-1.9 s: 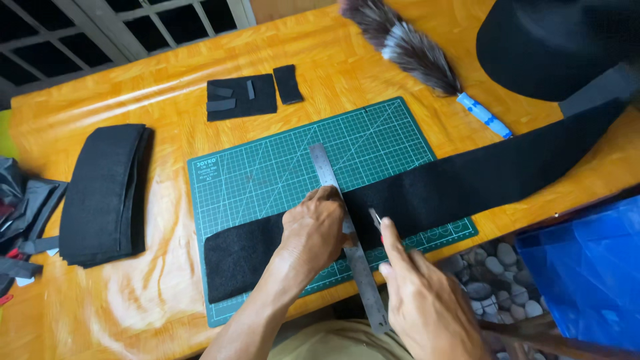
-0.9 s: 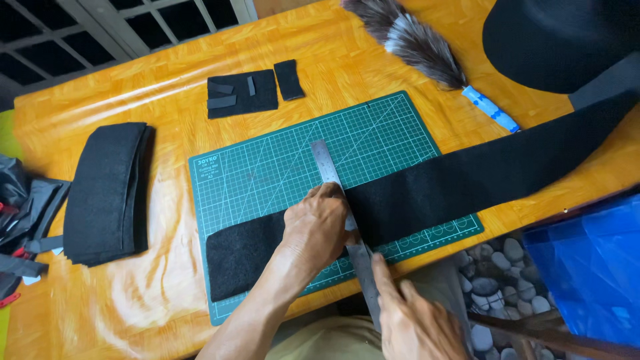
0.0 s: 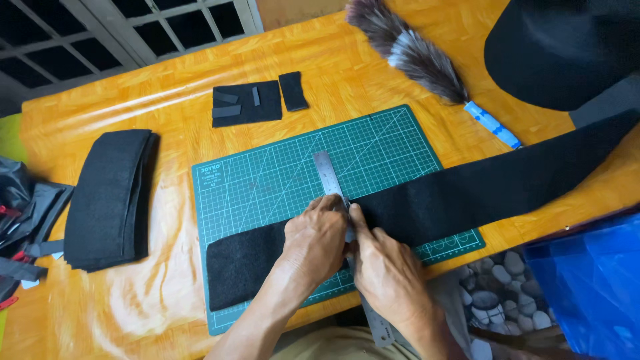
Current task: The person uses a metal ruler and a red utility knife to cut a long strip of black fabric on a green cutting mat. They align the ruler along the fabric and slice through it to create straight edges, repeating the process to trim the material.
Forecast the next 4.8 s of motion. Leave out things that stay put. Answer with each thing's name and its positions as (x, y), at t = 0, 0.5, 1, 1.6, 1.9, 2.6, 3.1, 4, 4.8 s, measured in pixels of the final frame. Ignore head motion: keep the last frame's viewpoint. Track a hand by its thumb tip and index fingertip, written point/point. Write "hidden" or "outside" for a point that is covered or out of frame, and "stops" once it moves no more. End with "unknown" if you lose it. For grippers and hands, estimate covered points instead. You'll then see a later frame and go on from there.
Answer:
red utility knife: (352, 220) (386, 287) (416, 197) (406, 208) (406, 200) (352, 213) (358, 243) (356, 216) (373, 273)
long black fabric strip: (436, 207) (436, 207) (444, 204) (439, 200) (437, 190) (434, 206) stops
right hand: (353, 246)/(355, 202) (396, 336)/(390, 278) (383, 237)/(426, 180) (379, 247)/(423, 186) (381, 235)/(422, 178) (353, 246)/(357, 203) (366, 282)/(362, 236) (359, 242)/(361, 201) (381, 323)/(377, 267)

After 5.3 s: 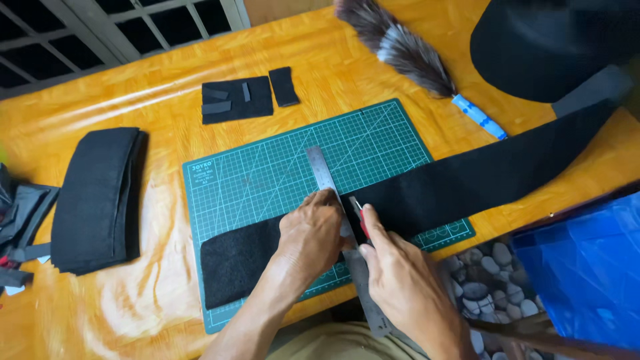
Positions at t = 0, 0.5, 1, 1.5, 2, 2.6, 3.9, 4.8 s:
red utility knife: (362, 221) (345, 212) (368, 266) (367, 225) (345, 213) (369, 267) (359, 248) (397, 186)
left hand: (350, 245)/(340, 211) (337, 242)/(336, 214) (352, 242)/(336, 219) (354, 246)/(339, 213) (339, 242)/(335, 215) (351, 243)/(335, 211) (351, 243)/(337, 215) (348, 249)/(336, 215)
right hand: (361, 250)/(365, 204) (346, 236)/(349, 198) (376, 310)/(371, 257) (365, 254)/(368, 207) (348, 240)/(348, 197) (379, 318)/(374, 262) (369, 286)/(363, 238) (375, 210)/(404, 172)

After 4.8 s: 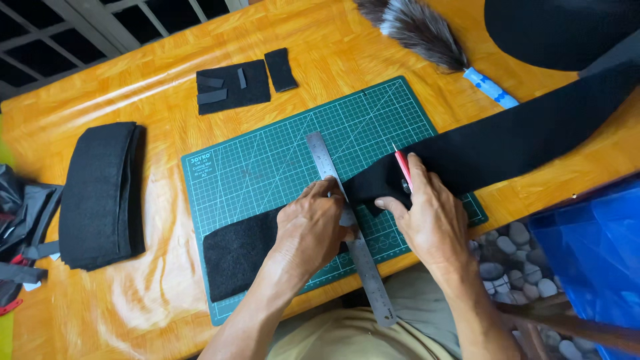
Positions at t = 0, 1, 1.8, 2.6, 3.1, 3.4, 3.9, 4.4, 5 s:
red utility knife: (403, 170) (435, 179) (346, 200) (346, 196) (360, 224) (394, 192) (402, 180) (351, 197) (368, 239)
long black fabric strip: (436, 168) (432, 181) (432, 181) (432, 181) (432, 181) (432, 181) (439, 175) (435, 183) (435, 183)
left hand: (352, 238)/(339, 202) (353, 235)/(341, 214) (342, 230)/(339, 202) (338, 232)/(338, 204) (354, 232)/(342, 210) (353, 236)/(341, 212) (352, 238)/(339, 202) (348, 234)/(338, 197) (348, 232)/(341, 209)
right hand: (379, 197)/(411, 155) (423, 205)/(432, 159) (358, 232)/(349, 186) (351, 227)/(351, 181) (365, 261)/(363, 213) (370, 223)/(401, 178) (384, 210)/(408, 162) (356, 221)/(354, 180) (371, 267)/(366, 222)

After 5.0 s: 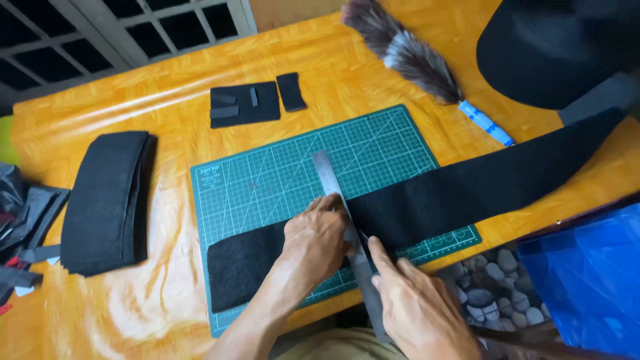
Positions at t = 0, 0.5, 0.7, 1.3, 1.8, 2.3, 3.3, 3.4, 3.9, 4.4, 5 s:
red utility knife: (371, 254) (402, 177) (402, 181) (351, 219) (383, 235) (402, 183) (401, 198) (401, 197) (377, 207) (351, 218) (364, 239)
long black fabric strip: (432, 204) (437, 196) (437, 202) (434, 205) (434, 205) (442, 187) (440, 196) (439, 196) (433, 204) stops
left hand: (351, 248)/(344, 225) (351, 250)/(345, 219) (353, 251)/(344, 219) (343, 247)/(342, 219) (355, 249)/(345, 221) (354, 253)/(344, 221) (353, 254)/(345, 230) (353, 254)/(347, 231) (355, 251)/(345, 215) (342, 242)/(341, 213) (354, 247)/(345, 222)
right hand: (374, 281)/(369, 238) (386, 199)/(408, 165) (387, 204)/(409, 165) (353, 242)/(355, 203) (366, 262)/(391, 211) (385, 207)/(403, 172) (385, 213)/(408, 185) (386, 214)/(409, 184) (373, 228)/(378, 190) (356, 243)/(356, 203) (373, 267)/(366, 224)

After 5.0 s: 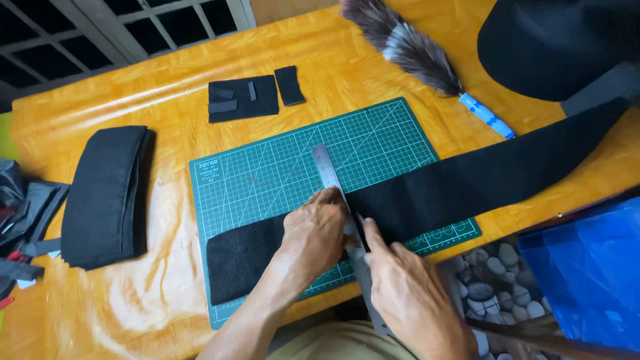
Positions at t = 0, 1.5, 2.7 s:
red utility knife: (363, 232) (348, 210) (380, 191)
long black fabric strip: (432, 197) (432, 197) (454, 195)
left hand: (353, 241)/(345, 216) (343, 237)/(341, 211) (353, 253)/(334, 202)
right hand: (372, 260)/(365, 217) (351, 234)/(352, 196) (361, 217)/(392, 172)

